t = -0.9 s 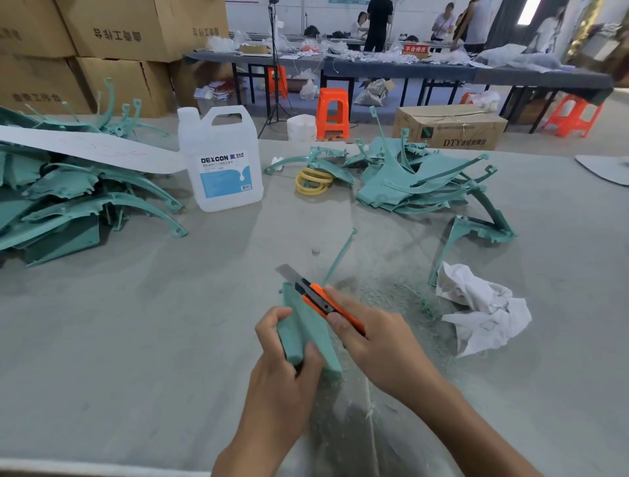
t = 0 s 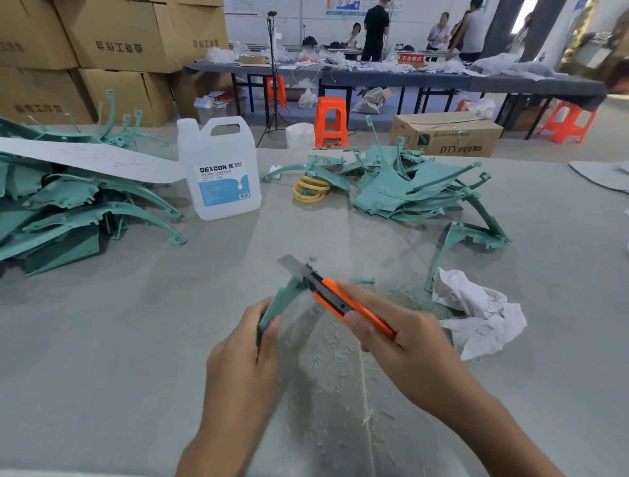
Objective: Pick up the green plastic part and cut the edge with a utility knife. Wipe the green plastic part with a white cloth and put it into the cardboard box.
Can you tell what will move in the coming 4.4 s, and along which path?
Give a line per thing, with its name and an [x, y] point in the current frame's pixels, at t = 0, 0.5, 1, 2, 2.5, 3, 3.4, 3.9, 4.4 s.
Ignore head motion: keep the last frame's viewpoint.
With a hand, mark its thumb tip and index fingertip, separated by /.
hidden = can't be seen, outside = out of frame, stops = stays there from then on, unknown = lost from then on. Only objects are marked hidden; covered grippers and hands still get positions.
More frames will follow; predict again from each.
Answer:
green plastic part: [283, 299] [282, 309] [279, 297] [289, 295] [251, 294] [259, 306] [320, 289] [316, 338] [308, 288]
orange utility knife: [339, 298] [334, 296] [353, 276] [362, 293] [384, 336] [416, 353] stops
white cloth: [480, 314] [480, 314] [480, 314] [480, 314] [480, 314] [453, 258] [227, 314] [345, 252] [323, 309]
left hand: [276, 320]/[284, 301] [269, 330]/[271, 318] [262, 325]/[267, 313] [273, 317]/[280, 289] [237, 305]/[238, 321] [257, 341]/[258, 302] [322, 358]/[331, 335] [319, 387]/[330, 335] [309, 357]/[318, 284]
right hand: [351, 319]/[339, 282] [343, 314]/[326, 282] [364, 290]/[348, 254] [381, 310]/[357, 272] [400, 334]/[397, 337] [468, 264]/[466, 288] [283, 329]/[274, 319] [373, 252]/[369, 255] [348, 266]/[339, 289]

